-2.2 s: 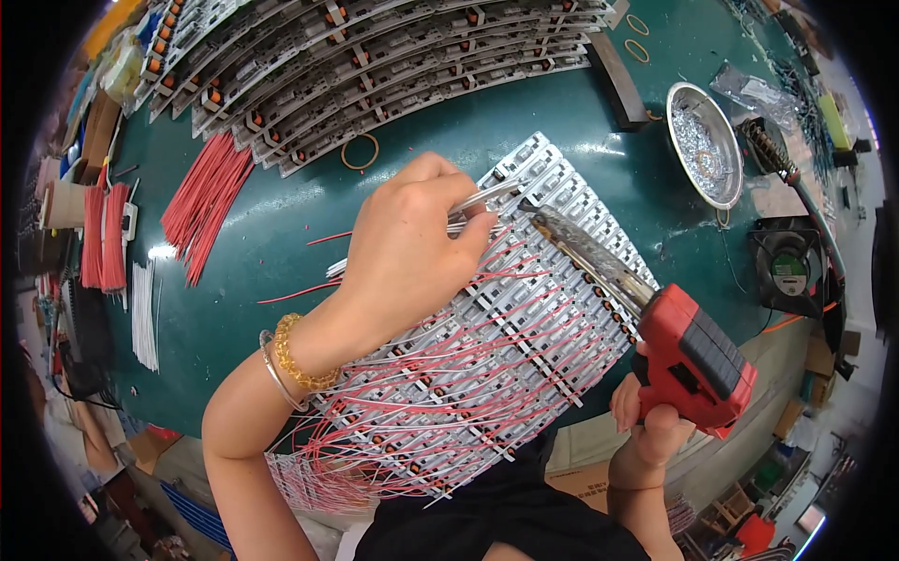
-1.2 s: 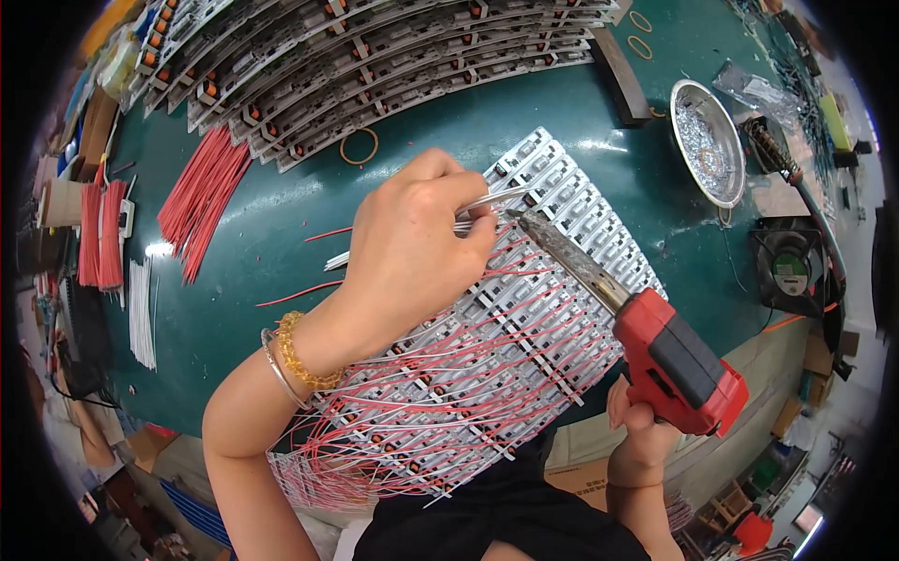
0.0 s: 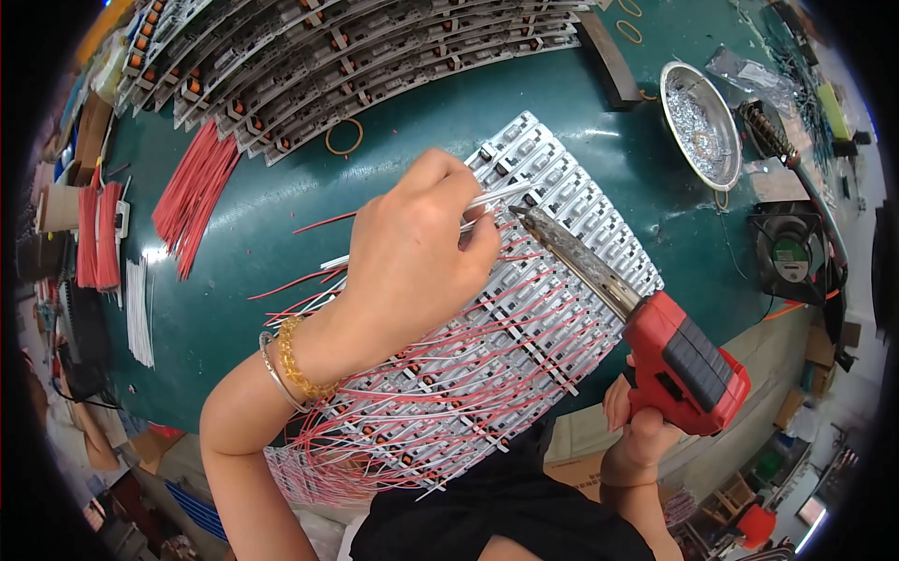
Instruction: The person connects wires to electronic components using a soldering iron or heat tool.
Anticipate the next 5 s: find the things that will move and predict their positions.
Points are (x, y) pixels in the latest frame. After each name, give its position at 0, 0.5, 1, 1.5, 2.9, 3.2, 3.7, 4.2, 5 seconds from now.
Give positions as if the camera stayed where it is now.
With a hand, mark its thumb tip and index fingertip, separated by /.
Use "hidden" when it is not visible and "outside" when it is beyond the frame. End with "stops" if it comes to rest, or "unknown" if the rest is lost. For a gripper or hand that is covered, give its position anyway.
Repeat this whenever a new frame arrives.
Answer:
red soldering gun: (664, 341) (674, 351) (678, 348) (678, 363) (681, 381) (660, 374) (665, 377) (687, 394) (672, 384)
small bunch of white wires: (486, 201) (495, 202) (498, 205) (505, 219) (507, 232) (510, 235) (510, 234) (495, 200) (524, 267)
left hand: (475, 217)/(466, 210) (481, 219)/(470, 208) (483, 221)/(476, 210) (498, 238)/(488, 221) (515, 249)/(493, 235) (509, 251)/(493, 240) (511, 249)/(495, 241) (483, 232)/(487, 220) (516, 269)/(508, 270)
right hand: (618, 423)/(635, 350) (622, 422)/(640, 357) (633, 428)/(648, 347) (649, 444)/(642, 359) (656, 458)/(640, 374) (625, 445)/(621, 390) (620, 453)/(637, 376) (663, 465)/(642, 377) (638, 459)/(625, 398)

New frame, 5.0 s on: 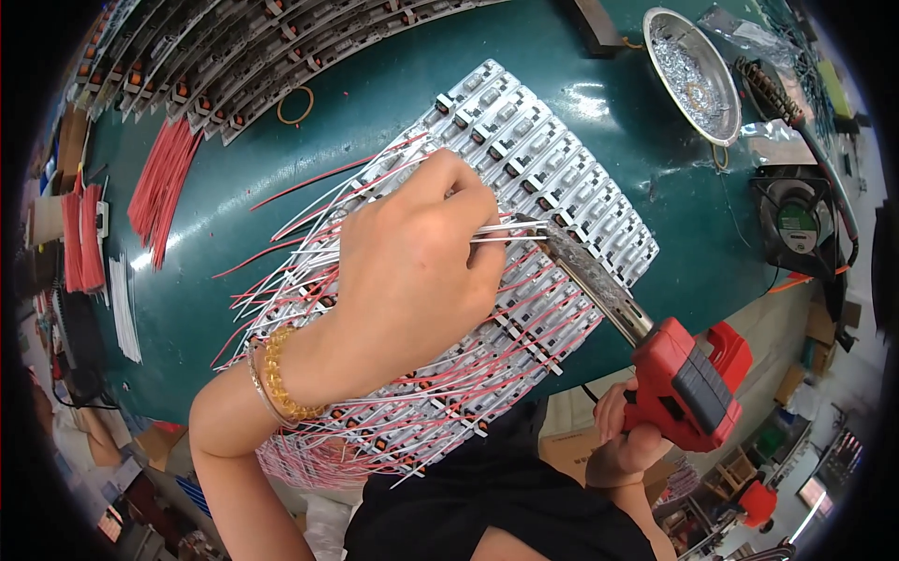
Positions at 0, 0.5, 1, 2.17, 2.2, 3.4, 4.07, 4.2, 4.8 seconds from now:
red soldering gun: (669, 360) (683, 372) (665, 359) (672, 387) (671, 387) (683, 391) (665, 400) stops
small bunch of white wires: (494, 231) (496, 229) (497, 223) (503, 241) (503, 240) (525, 256) (524, 252) (521, 253) (532, 285)
left hand: (485, 234)/(476, 235) (482, 235)/(475, 233) (486, 228)/(476, 228) (491, 248)/(480, 244) (491, 247)/(481, 243) (511, 261)/(502, 261) (510, 261)/(500, 259) (507, 261)/(500, 253) (522, 282)/(518, 282)
right hand: (631, 443)/(618, 374) (656, 454)/(638, 358) (629, 438)/(631, 357) (646, 469)/(637, 364) (644, 468)/(633, 365) (668, 471)/(636, 379) (614, 456)/(612, 419) (633, 466)/(626, 390) (648, 467)/(620, 395)

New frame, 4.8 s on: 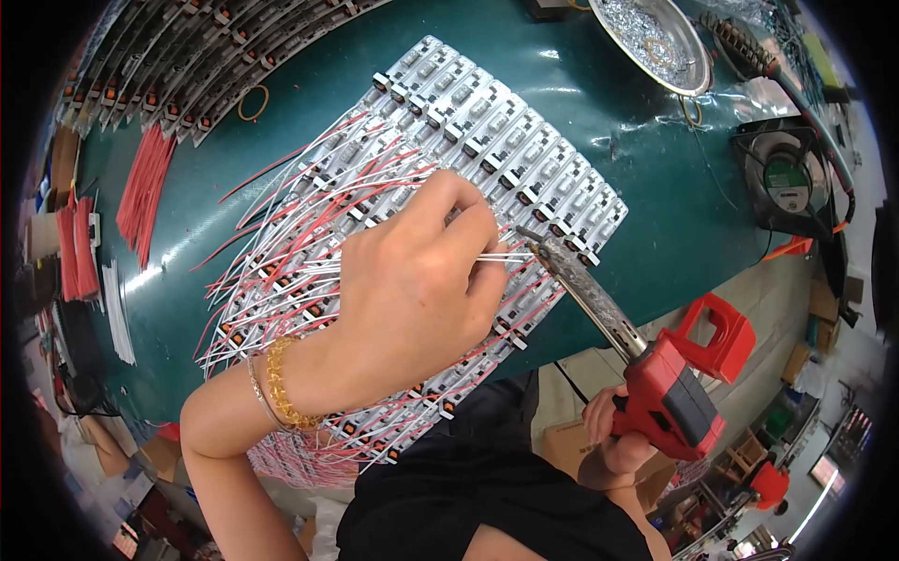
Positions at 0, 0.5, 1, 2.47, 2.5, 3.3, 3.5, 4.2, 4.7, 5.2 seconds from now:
red soldering gun: (655, 374) (657, 386) (677, 382) (684, 393) (683, 395) (659, 403) (678, 393) (681, 402) (646, 407) (665, 417)
small bunch of white wires: (492, 257) (488, 255) (495, 264) (546, 288) (541, 288) (524, 293) (521, 282) hidden hidden hidden
left hand: (481, 254)/(475, 253) (482, 254)/(475, 251) (499, 257)/(507, 243) (515, 272)/(527, 269) (516, 276)/(530, 272) (516, 275)/(507, 271) (514, 285)/(507, 271) (527, 289)/(525, 286) (536, 283)/(539, 287) (534, 284)/(535, 290)
right hand: (639, 454)/(608, 376) (626, 454)/(598, 424) (657, 458)/(627, 363) (663, 463)/(640, 374) (661, 464)/(639, 374) (624, 466)/(616, 397) (660, 465)/(632, 381) (663, 470)/(638, 381) (606, 461)/(602, 427) (630, 479)/(629, 382)

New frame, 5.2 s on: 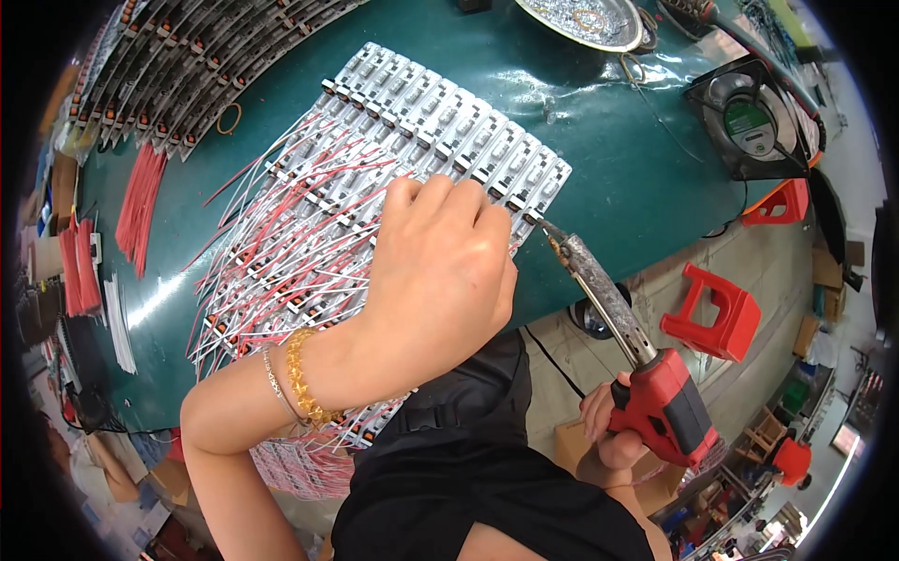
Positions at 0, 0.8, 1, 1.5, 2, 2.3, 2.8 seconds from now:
red soldering gun: (657, 384) hidden hidden hidden (537, 242) (501, 288) (551, 241)
circuit panel with red and white wires: (377, 238) (377, 238) (372, 238) (275, 375) (258, 480) (286, 458) (202, 486)
bare white circuit panel: hidden outside outside outside (315, 157) (376, 186) (419, 197)
left hand: (491, 248)/(489, 251) (379, 445)/(379, 418) (357, 400)/(366, 353) (279, 496)/(265, 475) (293, 489)/(295, 486) (339, 454)/(343, 449) (169, 303)/(149, 292)

